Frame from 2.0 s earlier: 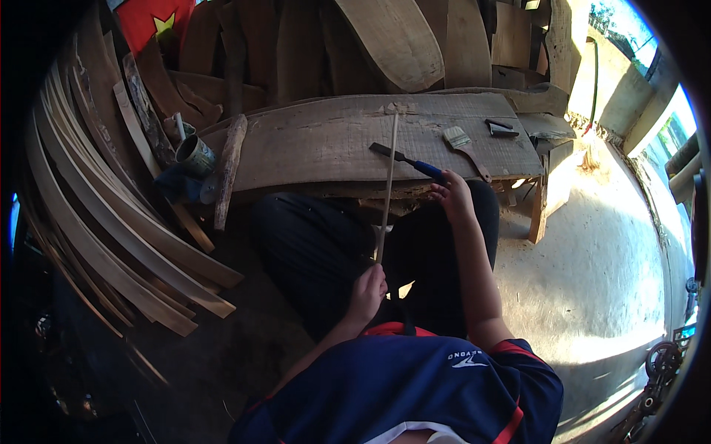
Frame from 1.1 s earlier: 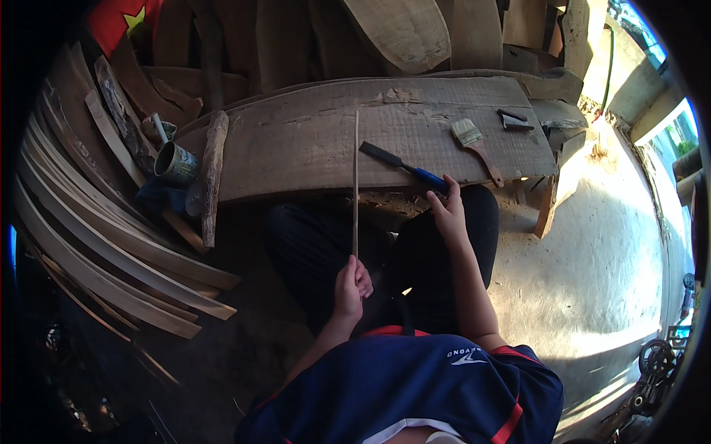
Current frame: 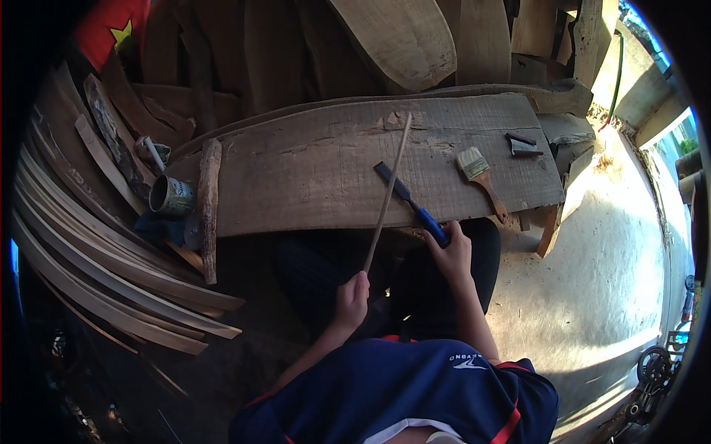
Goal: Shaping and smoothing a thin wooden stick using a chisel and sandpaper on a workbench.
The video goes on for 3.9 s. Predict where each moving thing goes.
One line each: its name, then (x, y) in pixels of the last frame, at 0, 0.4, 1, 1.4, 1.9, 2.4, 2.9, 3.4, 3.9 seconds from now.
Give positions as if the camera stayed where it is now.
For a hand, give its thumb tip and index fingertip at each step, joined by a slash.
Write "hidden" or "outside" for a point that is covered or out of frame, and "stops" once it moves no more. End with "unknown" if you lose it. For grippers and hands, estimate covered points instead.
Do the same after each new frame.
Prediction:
thin wooden stick: (388, 198) (396, 212) (392, 203) (394, 202) (396, 203) (390, 212) (389, 208) (390, 176) (438, 137)
chisel with blue handle: (413, 205) (412, 204) (437, 227) (428, 242) (435, 242) (462, 209) (461, 215) (470, 202) (497, 152)
left hand: (363, 273)/(365, 292) (368, 273)/(369, 294) (378, 260)/(388, 260) (365, 252)/(365, 234) (363, 253)/(368, 235) (366, 267)/(366, 244) (356, 273)/(361, 248) (380, 169)/(378, 168) (453, 90)/(450, 91)
right hand: (428, 233)/(444, 235) (425, 232)/(439, 231) (439, 245)/(449, 237) (420, 256)/(430, 264) (433, 265)/(440, 272) (479, 214)/(483, 203) (444, 204)/(452, 212) (508, 183)/(480, 204) (542, 118)/(514, 147)

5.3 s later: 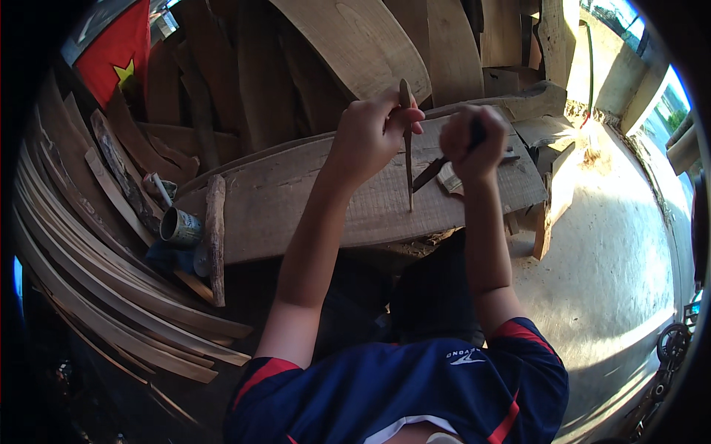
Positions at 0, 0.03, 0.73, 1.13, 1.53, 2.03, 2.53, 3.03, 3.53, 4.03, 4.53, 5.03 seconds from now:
thin wooden stick: (408, 151) (409, 151) (407, 150) (409, 149) (412, 148) (413, 149) (414, 151) (424, 158) (416, 154) stops
chisel with blue handle: (448, 157) (454, 155) (457, 151) (464, 150) (446, 168) (428, 187) (451, 174) (441, 176) (447, 176) stops
left hand: (412, 111)/(413, 109) (415, 113)/(415, 111) (410, 112)/(411, 111) (414, 113)/(415, 111) (416, 110)/(415, 114) (422, 111)/(418, 116) (427, 119)/(422, 118) (437, 122)/(431, 124) (430, 123)/(427, 120) (429, 119)/(425, 119) (420, 110)/(415, 117) (425, 115)/(421, 122)
right hand: (487, 106)/(470, 140) (490, 106)/(472, 140) (500, 103)/(481, 136) (515, 107)/(494, 137) (490, 124)/(470, 153) (441, 147)/(434, 173) (486, 140)/(469, 164) (455, 140)/(445, 168) (473, 142)/(457, 169) (460, 146)/(449, 173) (481, 138)/(466, 162) (469, 138)/(457, 164)

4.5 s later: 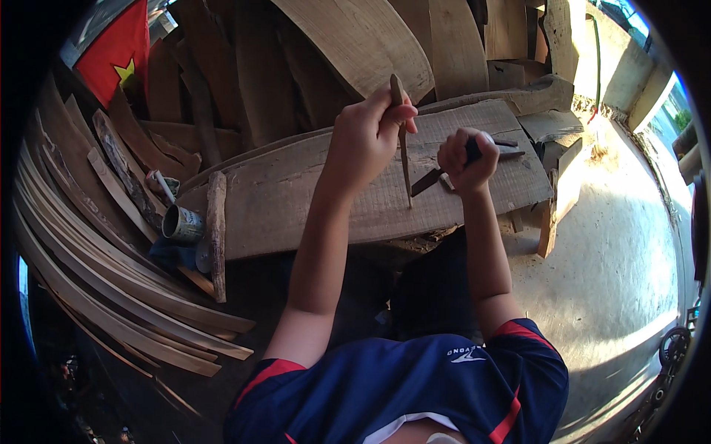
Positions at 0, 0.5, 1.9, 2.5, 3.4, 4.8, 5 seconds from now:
thin wooden stick: (403, 145) (406, 149) (400, 149) (399, 153) (384, 246) (387, 214) (387, 209)
chisel with blue handle: (446, 169) (444, 171) (434, 164) (446, 167) (454, 252) (412, 247) (410, 245)
left hand: (413, 106)/(409, 113) (418, 111)/(414, 119) (404, 106)/(403, 113) (409, 117)/(406, 123) (370, 304)/(370, 301) (379, 255)/(376, 231) (382, 249)/(377, 223)
right hand: (479, 133)/(464, 159) (467, 134)/(455, 161) (457, 122)/(444, 150) (480, 141)/(458, 164) (473, 270)/(466, 256) (408, 254)/(412, 261) (409, 249)/(413, 257)

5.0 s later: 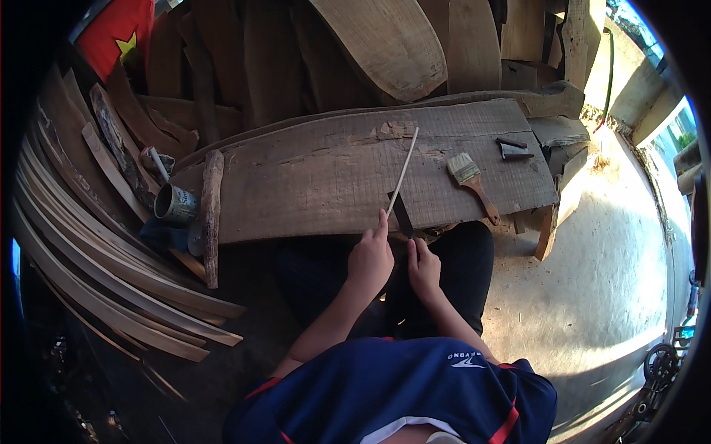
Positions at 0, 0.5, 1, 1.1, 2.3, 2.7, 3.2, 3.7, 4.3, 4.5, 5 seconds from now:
thin wooden stick: (393, 200) (397, 195) (390, 203) (392, 211) (401, 225) (391, 187) (381, 243) (383, 204) (395, 184) (394, 201) (388, 202)
chisel with blue handle: (412, 239) (408, 236) (399, 242) (399, 242) (401, 233) (397, 244) stops
left hand: (385, 241)/(382, 213) (396, 237)/(386, 206) (392, 257)/(380, 226) (393, 275)/(384, 244) (390, 282)/(386, 253) (388, 237)/(380, 205) (365, 305)/(365, 274) (373, 253)/(371, 224) (390, 226)/(385, 197) (391, 248)/(382, 221) (381, 248)/(378, 219)
right hand: (411, 243)/(414, 250) (408, 240)/(410, 243) (397, 247)/(399, 252) (396, 244)/(398, 250) (397, 238)/(398, 247) (394, 246)/(395, 254) stops

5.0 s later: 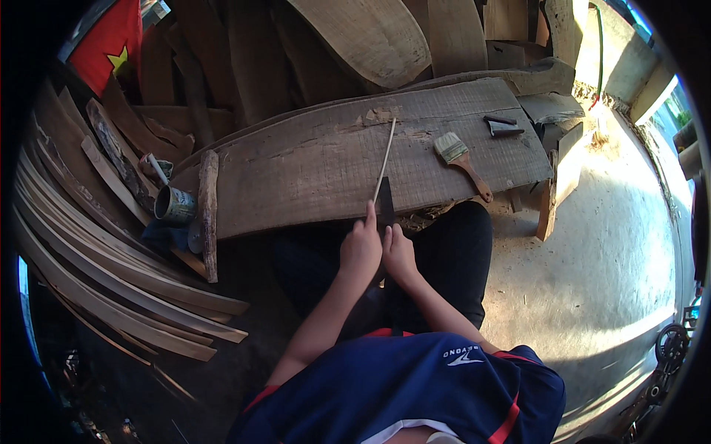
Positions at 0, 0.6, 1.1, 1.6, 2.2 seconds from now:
thin wooden stick: (378, 186) (385, 225) (378, 171) (372, 175) (381, 199)
left hand: (373, 233)/(368, 204) (372, 281)/(368, 250) (368, 213)/(366, 184) (371, 217)/(366, 187) (374, 259)/(370, 229)

